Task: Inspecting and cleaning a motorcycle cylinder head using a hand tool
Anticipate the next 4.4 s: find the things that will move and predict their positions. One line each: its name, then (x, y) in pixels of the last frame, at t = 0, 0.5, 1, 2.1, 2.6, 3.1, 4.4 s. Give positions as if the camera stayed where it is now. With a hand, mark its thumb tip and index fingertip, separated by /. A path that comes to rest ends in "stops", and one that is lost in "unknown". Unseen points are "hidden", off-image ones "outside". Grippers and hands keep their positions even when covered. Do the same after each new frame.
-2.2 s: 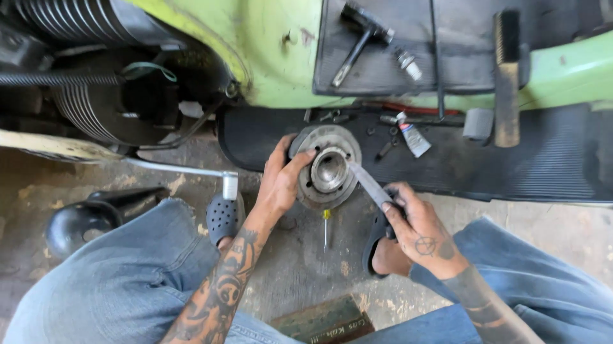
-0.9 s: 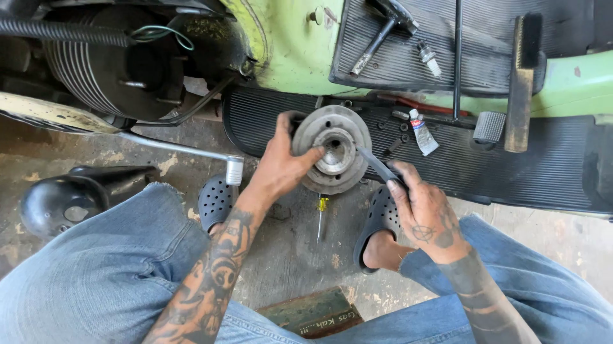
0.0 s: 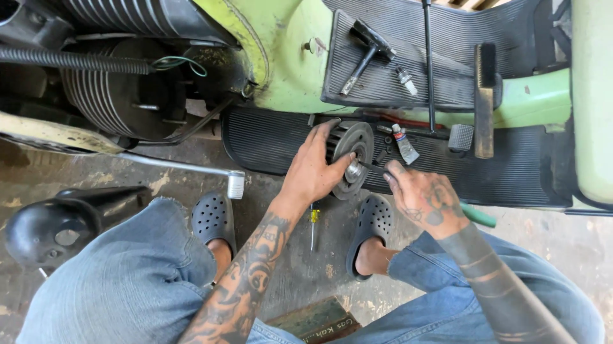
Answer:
finned metal cylinder head: (347, 159) (361, 150) (363, 151) (363, 150) (363, 150) (364, 148) (361, 155)
metal scraper with green handle: (426, 193) (445, 191) (443, 205) (444, 204) (446, 209) (442, 207) (433, 202)
left hand: (352, 156)/(336, 122) (369, 158)/(360, 122) (368, 160)/(360, 124) (370, 158)/(360, 123) (370, 161)/(360, 125) (369, 157)/(359, 123) (366, 156)/(355, 124)
right hand: (393, 182)/(393, 172) (396, 175)/(397, 170) (391, 184)/(397, 188) (429, 190)/(416, 183) (396, 187)/(399, 189) (391, 178)/(397, 189) (392, 185)/(377, 166)

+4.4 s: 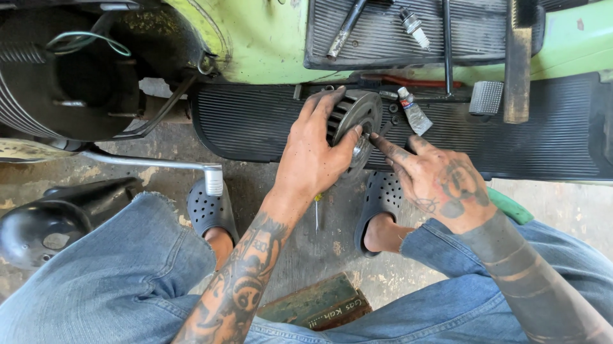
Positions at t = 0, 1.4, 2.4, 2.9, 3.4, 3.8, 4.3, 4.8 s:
metal scraper with green handle: (445, 179) (455, 186) (454, 187) (457, 189) (455, 188) (458, 188) (447, 192) (440, 191)
left hand: (358, 131)/(343, 90) (359, 138)/(349, 94) (360, 139)/(351, 93) (363, 140)/(353, 94) (362, 141)/(353, 94) (363, 140)/(353, 94) (364, 142)/(355, 96) (362, 137)/(351, 92)
right hand: (393, 162)/(375, 139) (406, 172)/(381, 139) (405, 171)/(380, 140) (406, 174)/(383, 142) (409, 171)/(382, 140) (408, 170)/(384, 138) (403, 176)/(380, 152) (395, 176)/(380, 159)

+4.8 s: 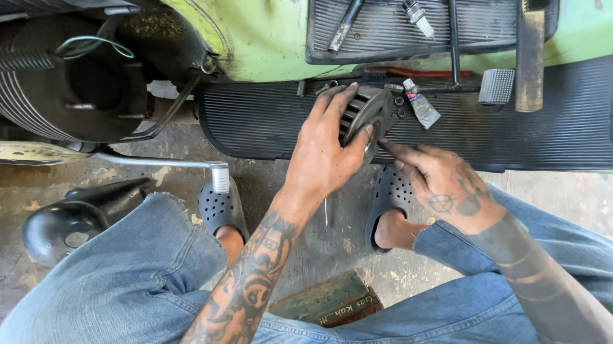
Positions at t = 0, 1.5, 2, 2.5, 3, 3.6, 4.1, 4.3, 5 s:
finned metal cylinder head: (363, 119) (366, 120) (363, 123) (363, 128) (354, 129) stops
metal scraper with green handle: (450, 183) (454, 190) (454, 183) (457, 182) (436, 185) (449, 173) (433, 176) (438, 172) (437, 173)
left hand: (366, 131)/(354, 85) (370, 132)/(358, 85) (363, 133)/(353, 89) (362, 132)/(353, 88) (351, 121)/(342, 77) (340, 131)/(332, 83) stops
right hand: (403, 169)/(386, 152) (403, 172)/(383, 157) (407, 173)/(383, 142) (413, 172)/(386, 140) (387, 170)/(372, 155) (394, 160)/(366, 132) (393, 155)/(379, 132) (391, 154)/(400, 155) (390, 151)/(395, 150)

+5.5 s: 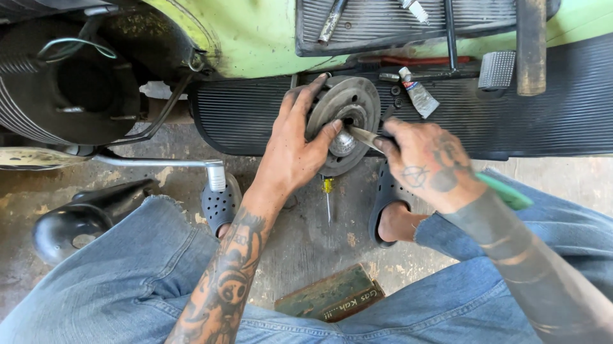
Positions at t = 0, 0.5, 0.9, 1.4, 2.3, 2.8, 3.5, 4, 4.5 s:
finned metal cylinder head: (342, 125) (336, 123) (330, 122) (320, 134) (318, 117) stops
metal scraper with green handle: (437, 165) (412, 159) (425, 154) (432, 153) (406, 174) (394, 166) stops
left hand: (338, 123)/(326, 73) (331, 118)/(315, 73) (322, 119)/(298, 83) (306, 129)/(262, 104) (315, 116)/(287, 81) (312, 115)/(286, 77) (319, 117)/(292, 79) (315, 115)/(287, 78) (313, 114)/(285, 77)
right hand: (388, 147)/(393, 147) (371, 143)/(376, 139) (378, 137)/(383, 127) (386, 133)/(394, 122) (366, 157)/(372, 140) (351, 149)/(361, 148) (357, 148)/(354, 138) (354, 149)/(354, 142) (348, 148)/(352, 145)

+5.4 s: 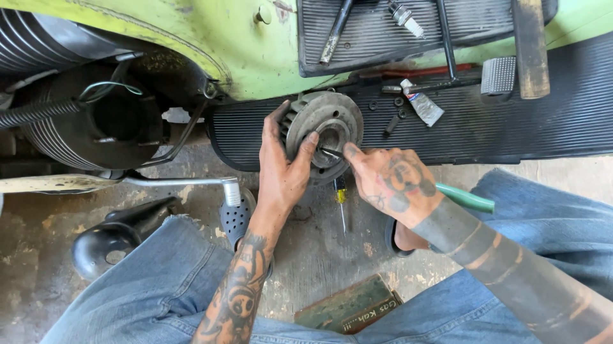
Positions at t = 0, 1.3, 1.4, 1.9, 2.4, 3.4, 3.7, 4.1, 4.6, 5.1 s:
left hand: (317, 134)/(290, 101) (320, 136)/(292, 104) (321, 137)/(292, 105) (318, 132)/(289, 102) (319, 131)/(286, 102) (314, 132)/(282, 105) (314, 131)/(282, 103) (313, 132)/(280, 105) stops
right hand: (350, 159)/(353, 161) (354, 159)/(358, 155) (349, 157)/(360, 164) (363, 161)/(356, 142) (349, 151)/(361, 158) (349, 148)/(355, 156) (349, 154)/(355, 160) (353, 151)/(357, 155) (347, 146)/(359, 156) (350, 146)/(350, 157)

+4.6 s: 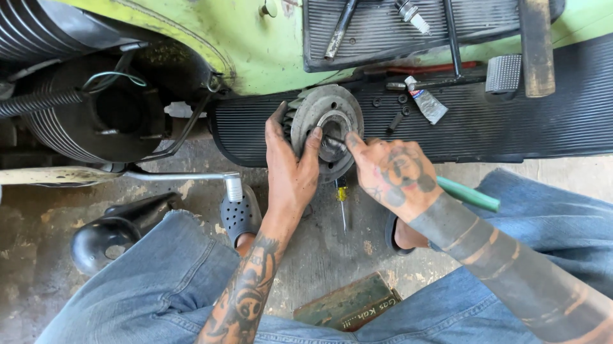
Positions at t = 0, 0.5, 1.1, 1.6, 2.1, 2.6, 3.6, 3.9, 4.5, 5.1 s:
right hand: (352, 144)/(364, 155) (355, 144)/(355, 156) (357, 148)/(364, 160) (366, 136)/(362, 144) (365, 151)/(366, 154) (367, 147)/(362, 137) (357, 149)/(359, 154) (354, 142)/(362, 148) (360, 145)/(360, 141) (364, 141)/(361, 142)

